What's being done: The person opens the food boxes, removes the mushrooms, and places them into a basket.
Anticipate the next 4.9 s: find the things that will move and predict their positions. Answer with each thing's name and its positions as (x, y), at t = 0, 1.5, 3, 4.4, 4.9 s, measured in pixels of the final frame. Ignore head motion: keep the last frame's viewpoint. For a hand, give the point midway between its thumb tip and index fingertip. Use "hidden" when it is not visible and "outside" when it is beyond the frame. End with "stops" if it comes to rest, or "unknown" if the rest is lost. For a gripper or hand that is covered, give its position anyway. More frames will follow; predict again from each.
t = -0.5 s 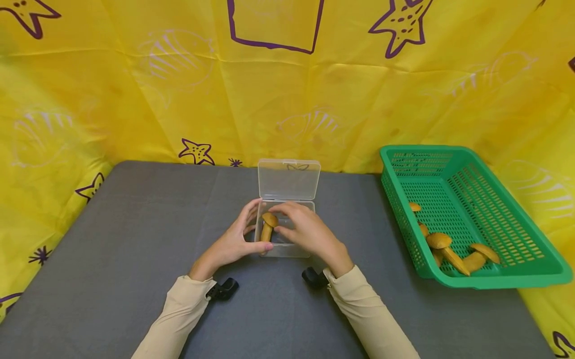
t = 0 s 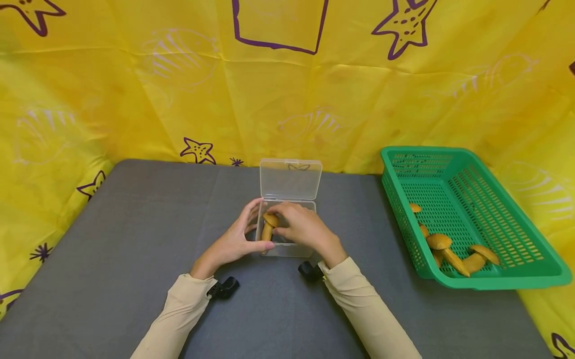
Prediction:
orange-brown mushroom: (269, 225) (274, 228) (279, 220) (379, 198) (417, 197)
right hand: (266, 224) (265, 231) (275, 219) (385, 196) (424, 196)

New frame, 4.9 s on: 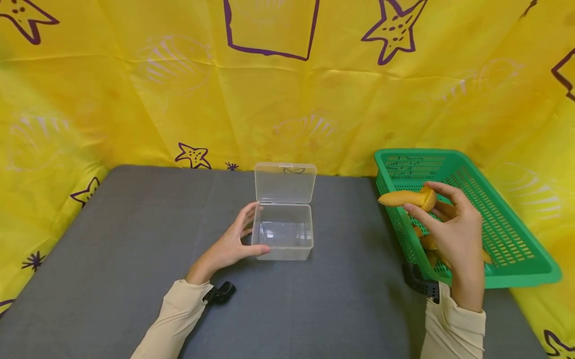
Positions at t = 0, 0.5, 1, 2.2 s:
orange-brown mushroom: (409, 198) (433, 205) (442, 220) (424, 219)
right hand: (416, 197) (440, 201) (449, 213) (438, 216)

